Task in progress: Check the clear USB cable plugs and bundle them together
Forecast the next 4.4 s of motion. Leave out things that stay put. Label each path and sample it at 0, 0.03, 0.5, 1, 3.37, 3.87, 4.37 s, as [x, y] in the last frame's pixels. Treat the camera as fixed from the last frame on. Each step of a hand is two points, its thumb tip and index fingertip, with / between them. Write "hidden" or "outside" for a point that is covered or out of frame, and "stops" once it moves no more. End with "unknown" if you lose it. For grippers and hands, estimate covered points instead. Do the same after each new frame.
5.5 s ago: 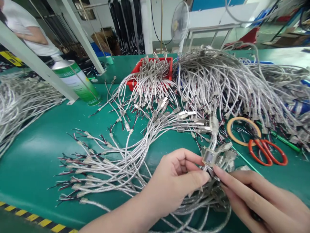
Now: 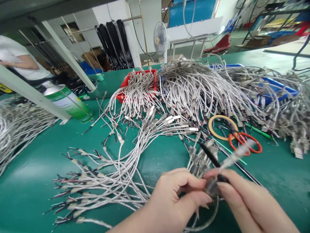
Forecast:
black-handled cutters: [214, 162] [213, 161] [209, 161] [204, 155] [290, 171] [273, 172] [258, 174]
clear USB cable: [212, 186] [213, 185] [211, 182] [209, 178] hidden hidden hidden
left hand: [212, 195]/[208, 197] [213, 196]/[208, 196] [207, 189]/[205, 192] [201, 185]/[204, 188] unknown
right hand: [211, 186]/[201, 173] [211, 186]/[201, 173] [210, 176]/[198, 171] [211, 168]/[204, 174] [278, 137]/[266, 145] unknown

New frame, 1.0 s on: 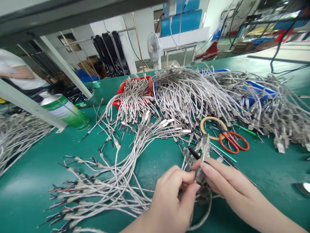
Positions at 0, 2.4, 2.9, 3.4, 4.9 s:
black-handled cutters: [195, 155] [265, 164] [253, 167] [241, 169] [225, 169]
right hand: [201, 167]/[196, 173] [251, 134]/[243, 143] unknown

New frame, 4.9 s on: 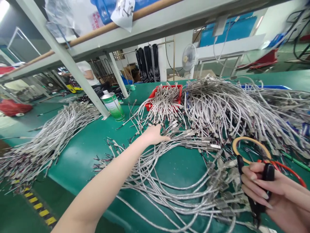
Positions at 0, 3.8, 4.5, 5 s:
black-handled cutters: [256, 191] [243, 193] [260, 173] [239, 178]
bunch of clear USB cables: hidden [213, 185] [197, 174] [181, 168]
left hand: [167, 129]/[165, 126] [227, 231]/[219, 169] [211, 180]/[200, 176] [198, 170]/[197, 171]
right hand: [253, 174]/[251, 171] [222, 173]/[223, 188] [262, 138]/[249, 138] [216, 156]/[213, 162]

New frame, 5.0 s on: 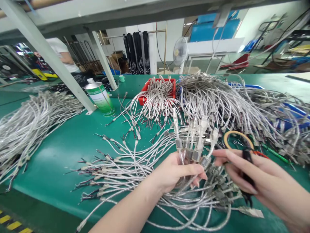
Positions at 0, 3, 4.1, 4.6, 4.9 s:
black-handled cutters: [246, 173] hidden [234, 159] [222, 153] [217, 150]
clear USB cable: [206, 162] hidden [221, 168] [220, 160] hidden
left hand: [210, 169]/[203, 169] [221, 179]/[210, 175] [207, 170]/[203, 169] [205, 165]/[197, 162] [208, 167]/[198, 164]

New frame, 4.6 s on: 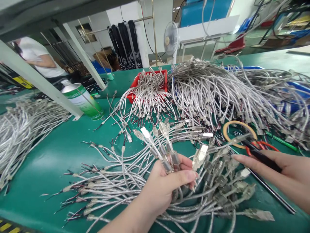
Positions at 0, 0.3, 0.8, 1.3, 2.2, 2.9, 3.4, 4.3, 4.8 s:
black-handled cutters: [220, 152] [214, 148] [207, 144] [232, 177] [219, 164] [231, 168] [233, 170] [236, 175] [230, 172]
bunch of clear USB cables: [173, 175] [176, 176] [158, 167] [173, 175] [183, 184] [191, 189] [190, 188] [191, 187] [189, 185]
left hand: [199, 174]/[191, 168] [203, 177]/[191, 171] [175, 160]/[170, 154] [203, 183]/[187, 171] [209, 192]/[201, 184] [223, 200]/[222, 205] [218, 201]/[213, 189] [220, 204]/[211, 187] [216, 197]/[212, 190]

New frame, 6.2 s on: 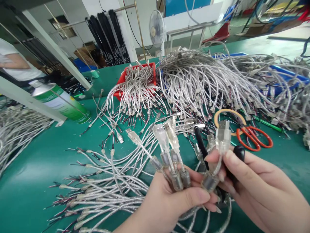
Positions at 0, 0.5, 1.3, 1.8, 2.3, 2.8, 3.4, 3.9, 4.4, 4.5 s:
black-handled cutters: [227, 163] [198, 165] hidden hidden [191, 157] [215, 155] [216, 156] [192, 167] hidden hidden
bunch of clear USB cables: [183, 185] [174, 177] [179, 179] [173, 174] [173, 175] [177, 175] [175, 177] [173, 176] [166, 167] [167, 167]
left hand: [212, 194]/[203, 183] [204, 179]/[195, 172] [205, 184]/[206, 182] [202, 174]/[195, 168] [206, 176]/[197, 170] [203, 183]/[202, 171] [212, 195]/[199, 174] [200, 174]/[196, 170] [186, 158]/[184, 156] [187, 161]/[184, 156]
right hand: [222, 155]/[207, 156] [208, 174]/[198, 159] unknown

